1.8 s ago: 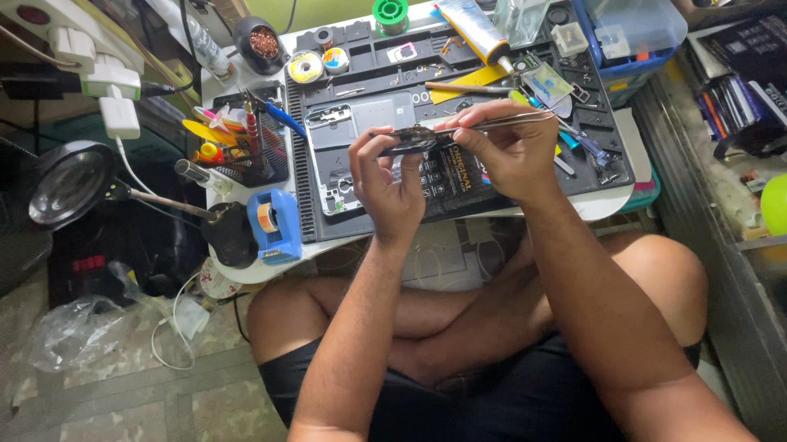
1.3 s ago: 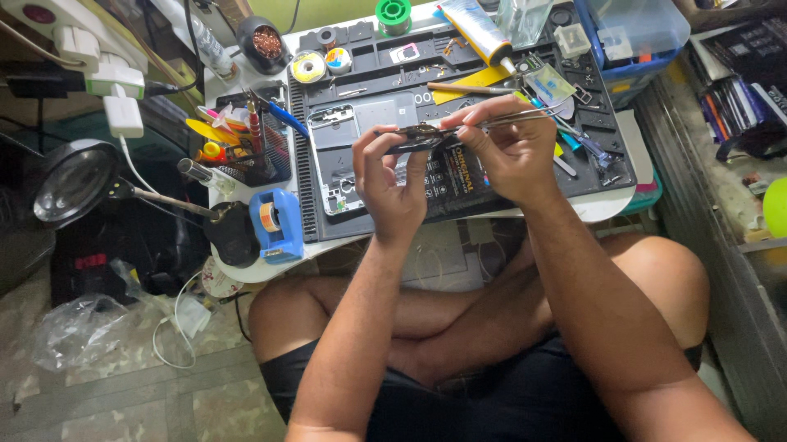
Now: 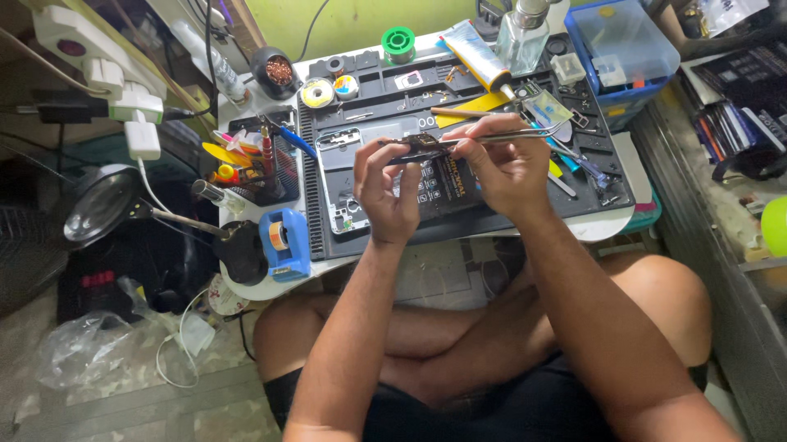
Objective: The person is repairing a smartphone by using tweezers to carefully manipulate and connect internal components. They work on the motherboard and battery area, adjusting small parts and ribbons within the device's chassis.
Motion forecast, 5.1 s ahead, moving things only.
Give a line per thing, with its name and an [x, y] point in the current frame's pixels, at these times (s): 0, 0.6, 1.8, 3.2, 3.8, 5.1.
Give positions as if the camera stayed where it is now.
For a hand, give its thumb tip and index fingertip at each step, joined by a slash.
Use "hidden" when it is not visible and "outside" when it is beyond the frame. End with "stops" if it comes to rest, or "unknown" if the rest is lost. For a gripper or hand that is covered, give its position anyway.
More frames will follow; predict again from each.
opened smartphone with exposed battery and board: [438, 150] [438, 145] [437, 154] [433, 159] [444, 165] [444, 190]
curved metal tweezers: [507, 136] [510, 132] [506, 141] [471, 169] [464, 162] [467, 118]
left hand: [415, 164]/[406, 150] [412, 162]/[404, 142] [413, 163]/[403, 154] [449, 183]/[395, 154] [440, 182]/[403, 134] [406, 163]/[412, 124]
right hand: [456, 139]/[467, 135] [457, 137]/[471, 132] [458, 142]/[468, 141] [436, 172]/[436, 167] [438, 205]/[430, 127] [434, 125]/[434, 123]

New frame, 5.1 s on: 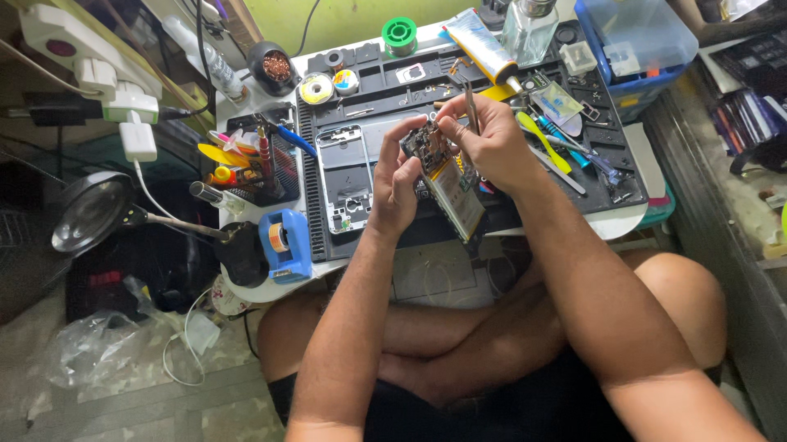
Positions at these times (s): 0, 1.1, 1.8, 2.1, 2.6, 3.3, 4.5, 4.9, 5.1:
curved metal tweezers: [471, 110] [474, 132] [472, 131] [471, 131] [470, 130] [473, 124] stops
left hand: [407, 160]/[413, 118] [410, 163]/[424, 141] stops
right hand: [436, 119]/[436, 117] [440, 158]/[445, 141] [439, 161]/[442, 144] [437, 159]/[439, 144] stops

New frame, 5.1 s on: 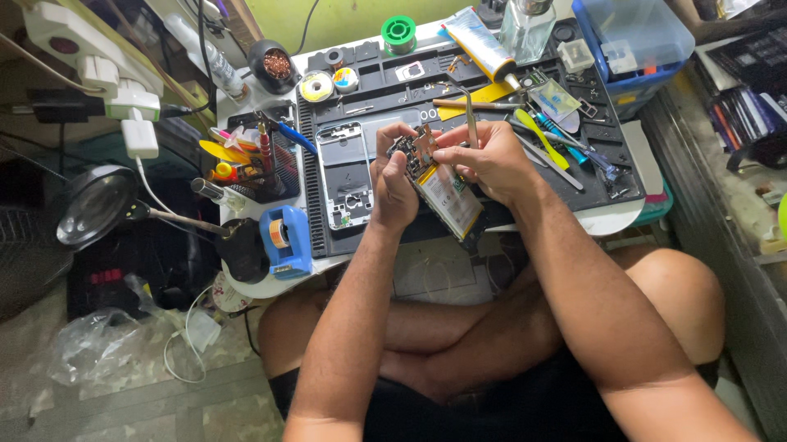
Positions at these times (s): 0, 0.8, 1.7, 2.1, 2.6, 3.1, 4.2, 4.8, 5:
opened smartphone with exposed battery and board: [441, 190] [441, 189] [443, 191] [442, 190] [436, 165] [442, 161] [450, 164] [448, 161] [440, 168]
left hand: [403, 154]/[417, 136] [405, 152]/[420, 132] [399, 151]/[418, 134] [400, 151]/[419, 133] [392, 155]/[398, 136] [402, 159]/[398, 128] [418, 134]/[430, 147] [415, 146]/[430, 144] [405, 147]/[418, 149]
right hand: [430, 153]/[435, 137] [431, 154]/[435, 138] [434, 161]/[439, 141] [432, 160]/[437, 140] [439, 202]/[444, 143] [467, 181]/[461, 162] [469, 178]/[461, 159] [467, 174]/[462, 158] [456, 176]/[448, 169]

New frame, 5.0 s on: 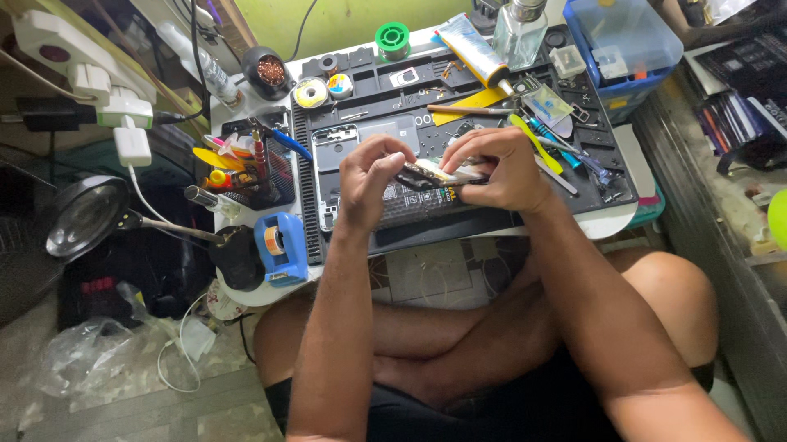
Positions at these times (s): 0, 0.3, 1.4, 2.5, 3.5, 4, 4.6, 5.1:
opened smartphone with exposed battery and board: [438, 174] [435, 174] [431, 181] [444, 168] [427, 146] stops
curved metal tweezers: hidden hidden hidden [496, 123] [490, 137] [481, 138] stops
left hand: [403, 154]/[416, 155] [405, 148]/[416, 155] [385, 166]/[401, 166] [397, 141]/[413, 156] [377, 128]/[398, 141] stops
right hand: [453, 182]/[446, 175] [450, 186]/[443, 176] [443, 194]/[440, 182] [474, 156]/[461, 138] [436, 143]/[445, 133] [424, 140]/[435, 136] [429, 139]/[441, 134] [431, 141]/[443, 136]

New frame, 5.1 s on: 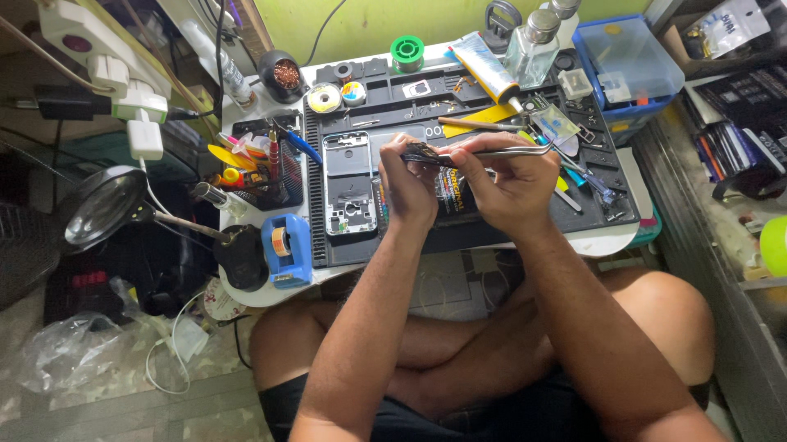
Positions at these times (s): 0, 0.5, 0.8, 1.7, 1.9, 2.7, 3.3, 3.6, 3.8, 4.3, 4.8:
curved metal tweezers: [504, 151] [505, 149] [504, 151] [501, 153] [500, 153] [501, 152] [504, 152] [507, 150] [507, 151] [506, 150] [518, 143]

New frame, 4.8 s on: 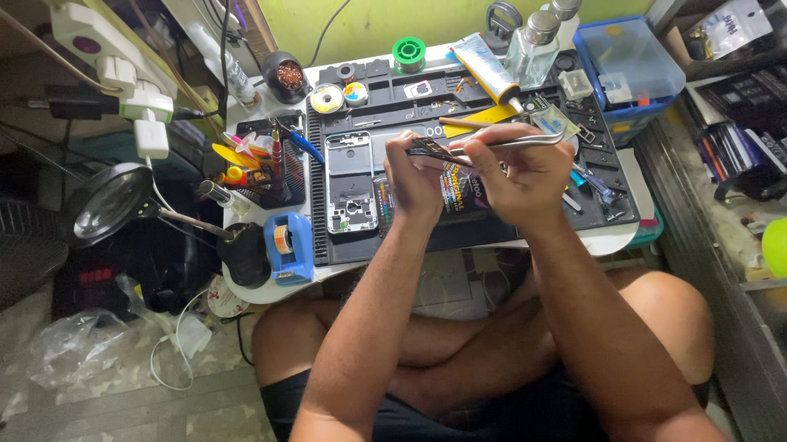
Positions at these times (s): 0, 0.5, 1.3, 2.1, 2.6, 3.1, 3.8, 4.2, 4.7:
opened smartphone with exposed battery and board: [448, 155] [453, 159] [446, 162] [439, 164] stops
curved metal tweezers: [516, 141] [536, 118] [532, 114] [521, 116] stops
left hand: [407, 133]/[422, 149] [401, 138]/[413, 148] [380, 139]/[400, 150] [380, 145]/[398, 156] [374, 146]/[397, 156] [380, 146]/[397, 155] [373, 151]/[396, 161] [371, 152]/[398, 163] [367, 156]/[401, 163]
right hand: [462, 143]/[472, 141] [515, 109]/[503, 122] [525, 113]/[507, 139] [513, 117]/[490, 139] [513, 116]/[490, 139] [512, 115]/[489, 138] [507, 117]/[485, 140] [506, 117]/[486, 141] [521, 106]/[489, 122]

